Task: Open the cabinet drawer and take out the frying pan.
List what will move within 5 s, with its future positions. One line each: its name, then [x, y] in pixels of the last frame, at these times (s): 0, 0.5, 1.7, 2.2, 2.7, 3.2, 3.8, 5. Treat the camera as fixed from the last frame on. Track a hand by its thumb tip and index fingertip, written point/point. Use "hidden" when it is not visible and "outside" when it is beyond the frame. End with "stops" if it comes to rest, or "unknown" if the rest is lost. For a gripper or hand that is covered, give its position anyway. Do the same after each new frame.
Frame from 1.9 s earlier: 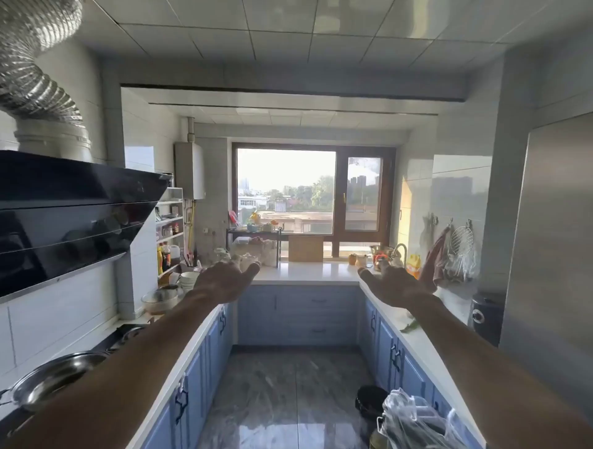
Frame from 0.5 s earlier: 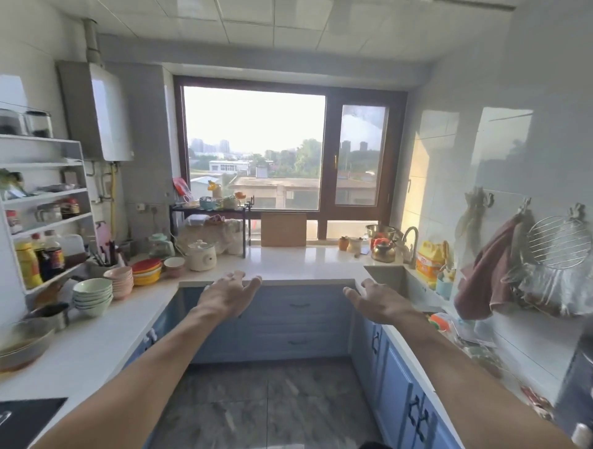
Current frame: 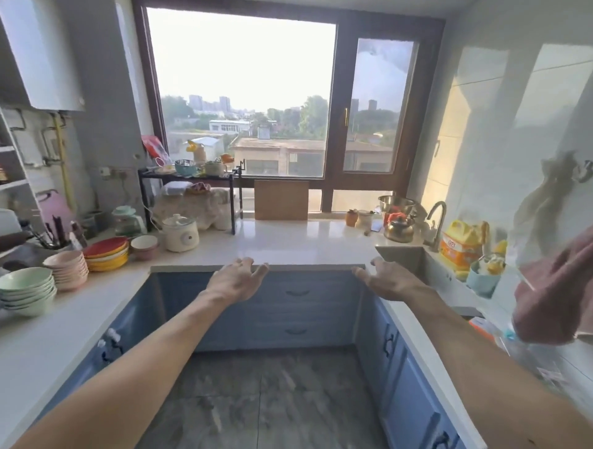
wide blue drawer: [296, 293] [296, 293] [298, 293] [298, 293] [298, 297] [301, 315] [303, 330] [300, 403]
left hand: [266, 260]/[251, 259] [291, 249]/[277, 252] [298, 295]/[294, 302] [300, 294]/[296, 300] [299, 303]/[296, 306] [302, 323]/[299, 329] [305, 340]/[300, 349] [285, 280]/[273, 280]
right hand: [354, 265]/[373, 261] [339, 248]/[351, 247] [300, 294]/[303, 302] [300, 296]/[304, 300] [301, 302]/[303, 307] [305, 320]/[308, 325] [307, 338]/[312, 349] [310, 281]/[319, 285]

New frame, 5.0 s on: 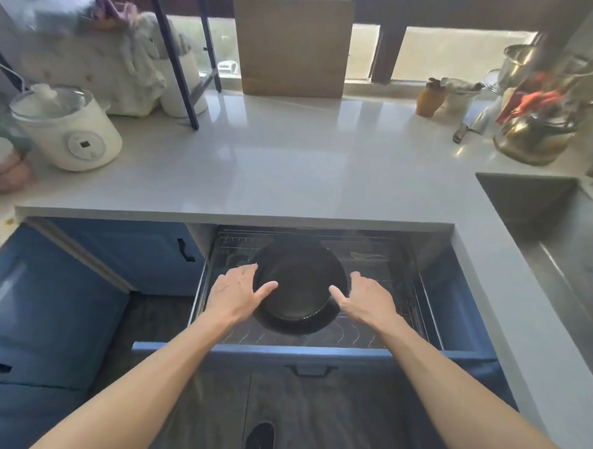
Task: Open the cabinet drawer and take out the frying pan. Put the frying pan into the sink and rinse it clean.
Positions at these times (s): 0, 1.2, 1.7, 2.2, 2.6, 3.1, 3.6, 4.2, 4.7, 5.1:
black frying pan: [298, 285] [297, 290] [301, 273] [309, 184] stops
left hand: [275, 279]/[254, 264] [254, 283]/[259, 268] [250, 262]/[255, 245] [263, 178]/[267, 168] [272, 182]/[277, 174] [281, 172]/[268, 162] [264, 193]/[242, 179] [281, 355]/[268, 367] [306, 383]/[295, 385] [308, 368]/[299, 373]
right hand: [333, 285]/[352, 287] [332, 295]/[343, 295] [344, 275]/[359, 276] [354, 188]/[362, 193] [353, 188]/[360, 191] [348, 180]/[362, 187] [363, 200]/[373, 190] [321, 352]/[331, 360] [315, 383]/[323, 394] [314, 368]/[320, 372]

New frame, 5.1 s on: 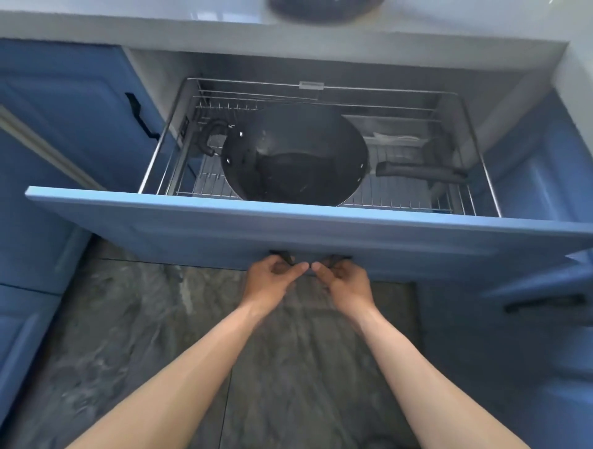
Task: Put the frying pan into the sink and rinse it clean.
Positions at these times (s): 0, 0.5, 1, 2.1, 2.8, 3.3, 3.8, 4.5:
wide blue drawer: [309, 243] [315, 206] [320, 161] [318, 115] [318, 115] [318, 115] hidden hidden
black frying pan: [324, 8] [324, 8] [324, 8] [324, 8] [324, 8] [322, 8] outside outside
left hand: [306, 265]/[294, 272] [314, 205]/[302, 216] [317, 153]/[305, 160] [289, 49]/[272, 62] outside outside outside outside
right hand: [314, 266]/[323, 272] [317, 207]/[323, 212] [320, 150]/[323, 153] [357, 65]/[374, 66] outside outside outside outside

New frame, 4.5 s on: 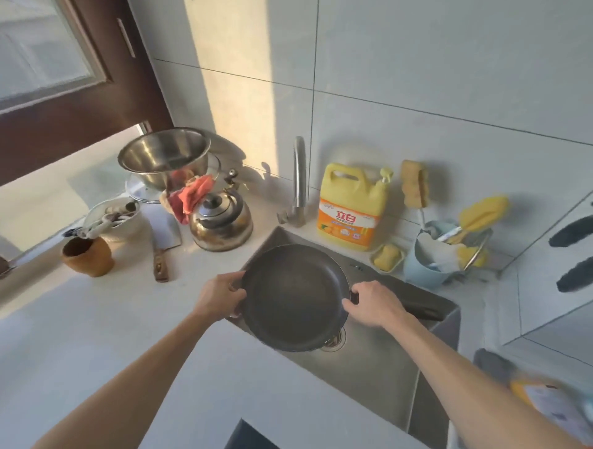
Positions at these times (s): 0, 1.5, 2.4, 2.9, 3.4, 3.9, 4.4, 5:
black frying pan: [294, 296] [305, 321] [304, 319] [305, 321] [313, 299] [303, 314] stops
left hand: [240, 291]/[258, 274] [293, 218]/[279, 213] [284, 291]/[276, 273] [270, 315]/[277, 296] [276, 291]/[284, 272] [269, 300]/[277, 282] [272, 307]/[277, 286] [271, 295]/[278, 281]
right hand: [345, 298]/[360, 308] [337, 331]/[344, 333] [334, 331]/[343, 334] [335, 331]/[344, 335] [344, 315]/[354, 317] [338, 323]/[349, 334] [342, 318]/[354, 326] [337, 324]/[349, 337]

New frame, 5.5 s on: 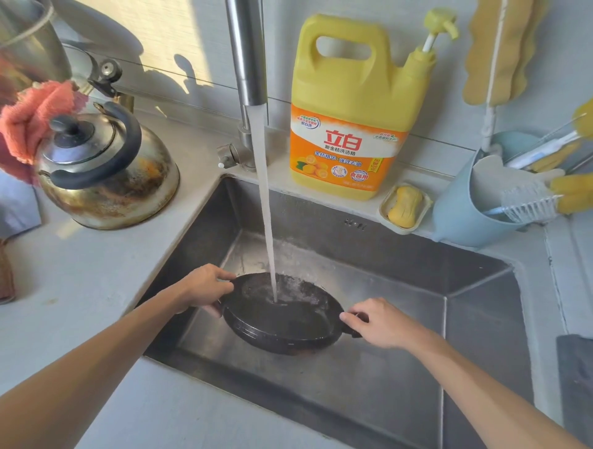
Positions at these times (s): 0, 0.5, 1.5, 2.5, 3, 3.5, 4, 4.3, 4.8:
black frying pan: [283, 313] [289, 300] [288, 302] [289, 305] [290, 303] [287, 300] [279, 295] [281, 290] [288, 286]
left hand: [223, 285]/[238, 283] [235, 260]/[242, 273] [237, 263]/[247, 278] [242, 285]/[246, 259] [240, 291]/[243, 263] [233, 288]/[234, 264] [223, 288]/[228, 265] [222, 274]/[231, 261] [225, 275]/[236, 255]
right hand: [342, 311]/[362, 329] [354, 318]/[351, 315] [350, 315]/[359, 335] [357, 332]/[354, 308] [355, 325]/[357, 301] [356, 318]/[355, 307] [340, 317]/[344, 294] [344, 310]/[346, 302] [355, 313]/[357, 321]

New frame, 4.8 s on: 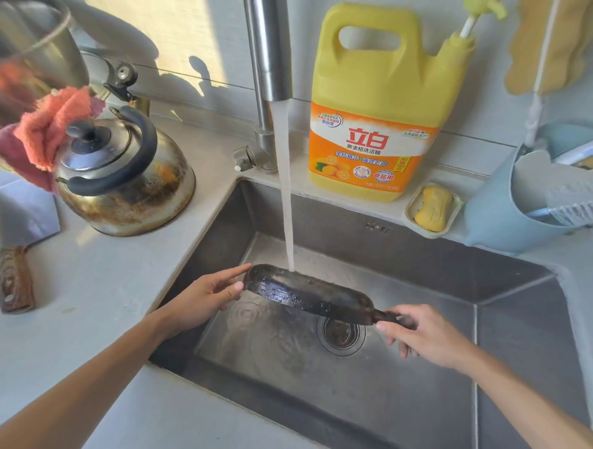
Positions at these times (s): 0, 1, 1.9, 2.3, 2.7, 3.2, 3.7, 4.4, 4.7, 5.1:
black frying pan: [308, 293] [305, 297] [310, 299] [299, 318] [302, 313] [301, 318] [302, 326] stops
left hand: [242, 283]/[253, 261] [242, 309]/[249, 262] [251, 275]/[259, 264] [246, 273]/[256, 279] [248, 282]/[253, 263] [244, 305]/[260, 274] [247, 309]/[262, 281] [239, 167]/[238, 161] [248, 164]/[250, 161] [270, 256]/[258, 227]
right hand: [379, 323]/[382, 331] [375, 325]/[379, 301] [387, 321]/[393, 341] [379, 340]/[370, 323] [381, 347]/[371, 313] [367, 346]/[360, 316] stops

